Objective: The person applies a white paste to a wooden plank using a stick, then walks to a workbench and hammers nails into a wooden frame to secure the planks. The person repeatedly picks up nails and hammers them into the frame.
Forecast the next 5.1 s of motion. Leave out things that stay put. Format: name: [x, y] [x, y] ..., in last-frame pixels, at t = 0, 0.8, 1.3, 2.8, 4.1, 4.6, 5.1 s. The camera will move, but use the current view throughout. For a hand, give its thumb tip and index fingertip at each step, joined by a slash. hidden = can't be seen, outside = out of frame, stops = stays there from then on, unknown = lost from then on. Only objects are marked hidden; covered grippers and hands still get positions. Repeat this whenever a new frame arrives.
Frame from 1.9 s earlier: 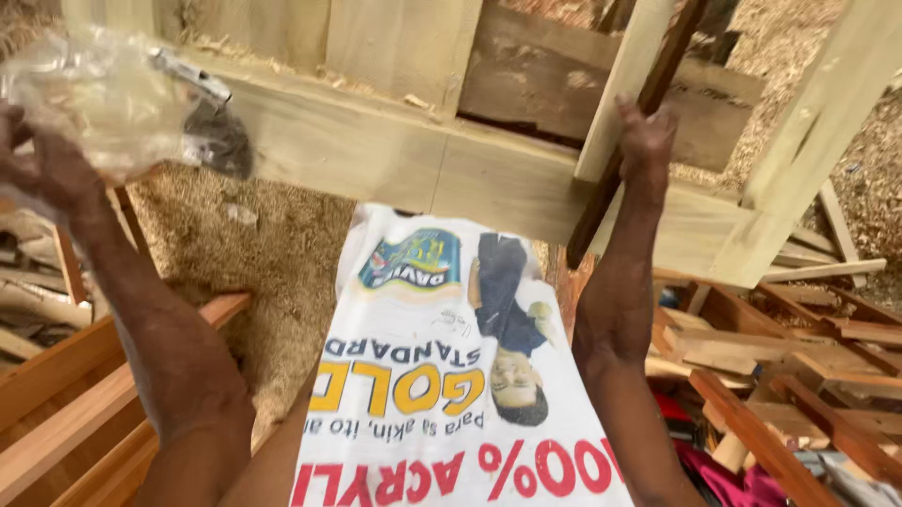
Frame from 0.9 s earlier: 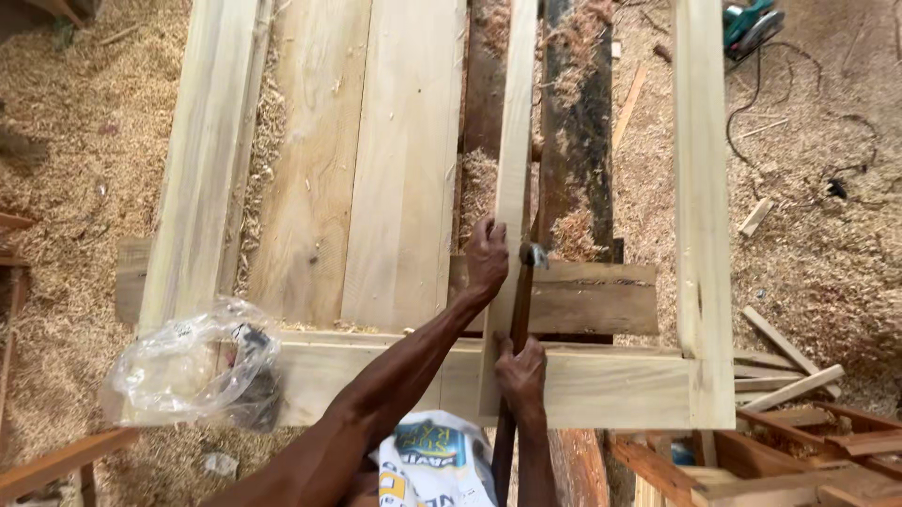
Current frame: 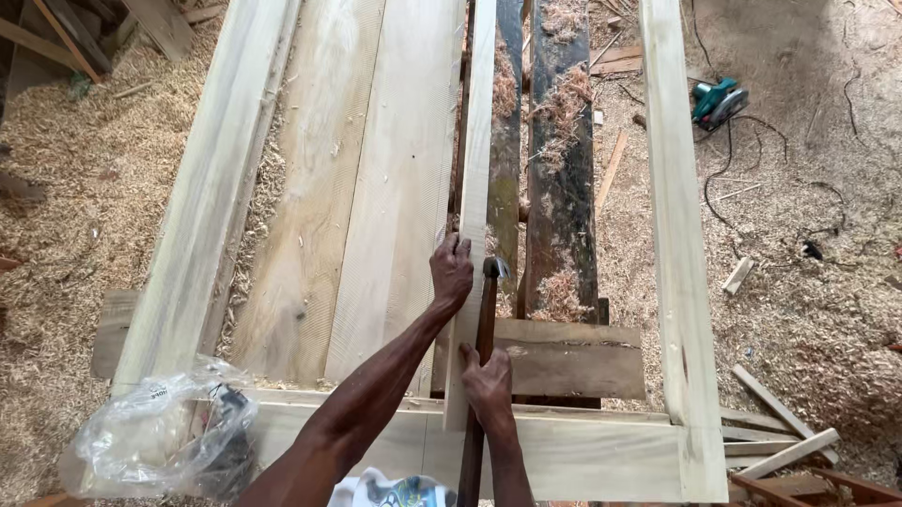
claw hammer with wooden handle: [479, 380] [476, 376] [476, 370] [464, 370] [459, 399] [462, 401] [460, 416]
long narrow pale wooden strip: [476, 162] [467, 154] [463, 155] [436, 367] [413, 366] [429, 386] [439, 418]
clear plastic bag of nails: [162, 437] [162, 437] [162, 437] [162, 437] [162, 437] [188, 445] [178, 448]
left hand: [465, 241]/[466, 252] [460, 233]/[464, 250] [459, 234]/[459, 253] [425, 394]/[418, 393] [414, 400]/[412, 393] [188, 451]/[183, 458] [186, 463]/[199, 469]
right hand: [470, 358]/[472, 349] [463, 360]/[463, 339] [460, 340]/[477, 343] [448, 328]/[464, 340] [430, 393]/[443, 397] [437, 388]/[448, 398] [442, 390]/[452, 398]

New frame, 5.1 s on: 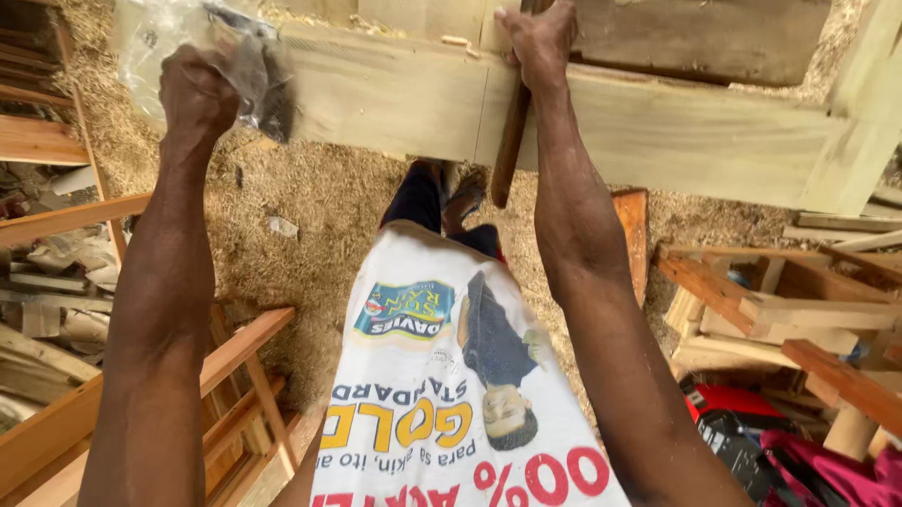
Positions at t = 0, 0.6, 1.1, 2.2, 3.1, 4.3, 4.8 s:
claw hammer with wooden handle: [527, 56] [529, 48] [532, 34] [532, 50] [489, 70] [502, 67] [481, 72]
long narrow pale wooden strip: [499, 23] outside outside outside stops
clear plastic bag of nails: [209, 68] [186, 41] stops
left hand: [219, 79]/[236, 91] [159, 57]/[178, 56] outside outside outside unknown
right hand: [507, 16]/[519, 30] [499, 14]/[518, 28] [499, 6]/[518, 25] [502, 41]/[509, 61] [470, 100]/[506, 61] [473, 81]/[517, 59] [469, 91]/[510, 65]

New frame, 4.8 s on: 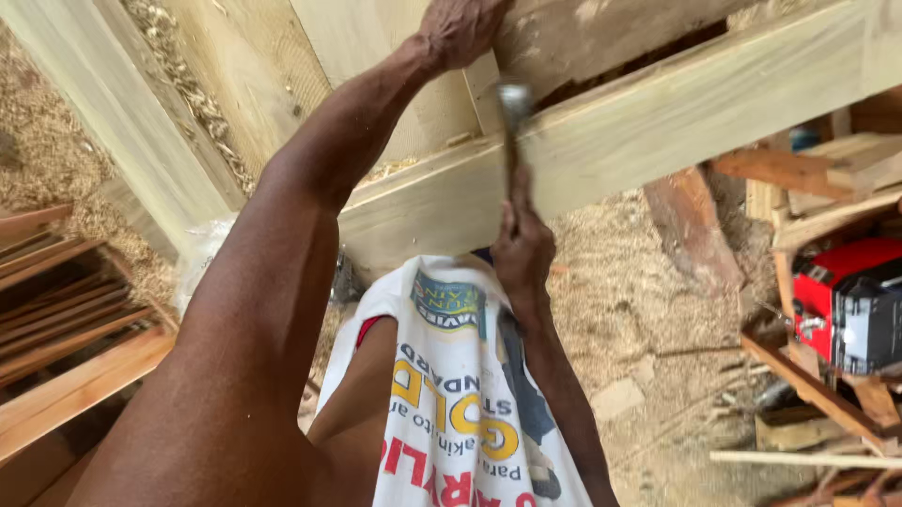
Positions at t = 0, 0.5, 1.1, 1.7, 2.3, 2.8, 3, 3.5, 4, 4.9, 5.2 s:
claw hammer with wooden handle: [516, 176] [510, 180] [450, 226] [435, 218] [426, 214] [433, 213] [436, 215] [408, 193] outside outside outside
clear plastic bag of nails: [204, 261] [204, 261] [204, 261] [287, 261] [302, 250] [257, 279] [253, 257] stops
right hand: [513, 196]/[540, 158] [506, 200]/[524, 158] [428, 237]/[456, 205] [418, 245]/[442, 219] [402, 226]/[435, 201] [402, 220]/[443, 205] [410, 220]/[450, 208] [391, 185]/[411, 189] outside outside outside

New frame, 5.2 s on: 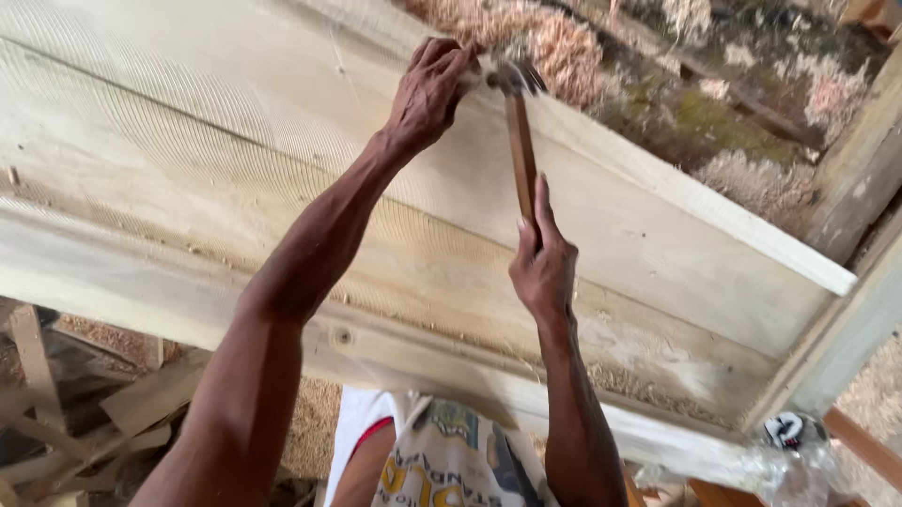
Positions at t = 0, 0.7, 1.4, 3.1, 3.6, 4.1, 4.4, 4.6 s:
claw hammer with wooden handle: [526, 183] [545, 193] [569, 183] [538, 279] [595, 369] [616, 388] stops
clear plastic bag of nails: [789, 465] [789, 465] [789, 465] [789, 465] [789, 465] [795, 447] [780, 441] [826, 481]
left hand: [470, 72]/[478, 28] [439, 76]/[444, 37] [440, 93]/[445, 55] [422, 21]/[441, 10] [630, 362]/[639, 357] [764, 506]/[773, 506] [793, 492]/[805, 493] [822, 490]/[845, 491]
right hand: [526, 216]/[547, 173] [542, 215]/[564, 176] [551, 231]/[583, 187] [535, 297]/[553, 268] [760, 468]/[759, 466] [781, 446]/[798, 454] [785, 452]/[780, 453] [816, 479]/[810, 482]

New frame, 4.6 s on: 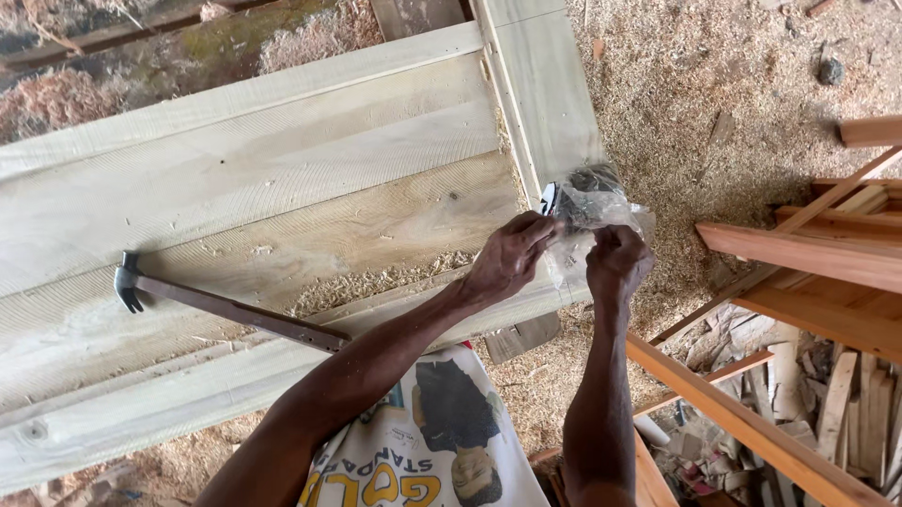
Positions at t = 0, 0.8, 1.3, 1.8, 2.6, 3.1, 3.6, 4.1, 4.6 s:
claw hammer with wooden handle: [228, 308] [220, 301] [286, 259] [454, 187] [391, 106] [424, 87] [396, 95] [404, 88] [446, 238]
left hand: [545, 242]/[558, 224] [260, 212]/[269, 205] [228, 103]/[233, 105] [379, 52]/[381, 52] [385, 54]/[378, 31] [353, 48]/[353, 32] [336, 51]/[328, 44] [337, 51]/[335, 67] [529, 184]/[538, 183]
right hand: [605, 231]/[601, 239] [289, 300]/[296, 273] [322, 299]/[321, 276] [450, 224]/[454, 228] [412, 141]/[418, 97] [428, 148]/[443, 104] [418, 149]/[425, 111] [419, 155]/[425, 115] [445, 264]/[463, 231]

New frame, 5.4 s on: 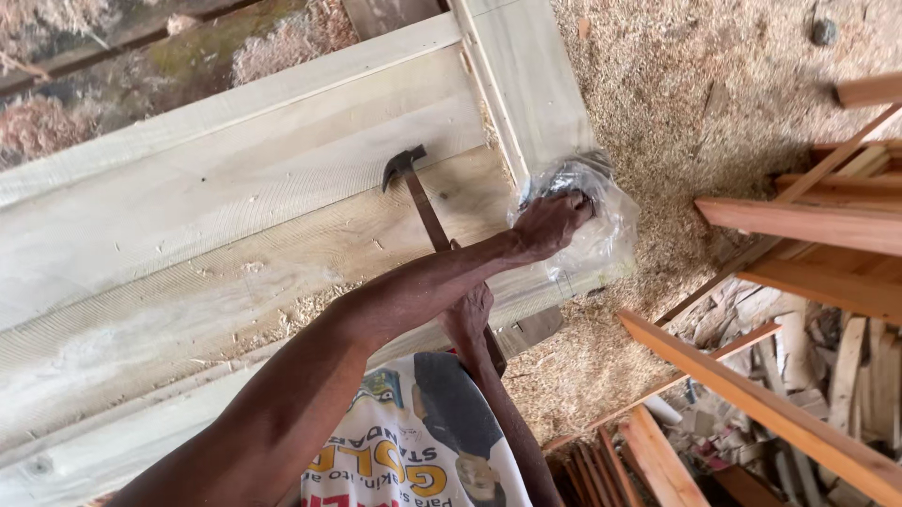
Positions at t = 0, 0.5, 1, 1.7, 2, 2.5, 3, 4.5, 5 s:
claw hammer with wooden handle: [441, 246] [442, 245] [443, 242] [324, 160] [295, 140] [290, 142] [305, 127] [410, 256] [409, 253]
clear plastic bag of nails: [578, 218] [580, 215] [567, 217] [567, 217] [567, 217] [567, 217] [567, 217] [576, 215] [558, 216]
left hand: [577, 210]/[581, 214] [578, 212]/[578, 227] [282, 96]/[288, 85] [262, 89]/[254, 71] [268, 89]/[251, 68] [233, 81]/[230, 87] [232, 86]/[233, 96] [568, 214]/[595, 209] [438, 187]/[443, 189]
right hand: [436, 288]/[455, 255] [441, 277]/[454, 257] [429, 257]/[442, 247] [330, 170]/[318, 126] [304, 154]/[293, 111] [307, 169]/[305, 126] [323, 167]/[316, 123] [418, 291]/[424, 262] [414, 276]/[418, 248]

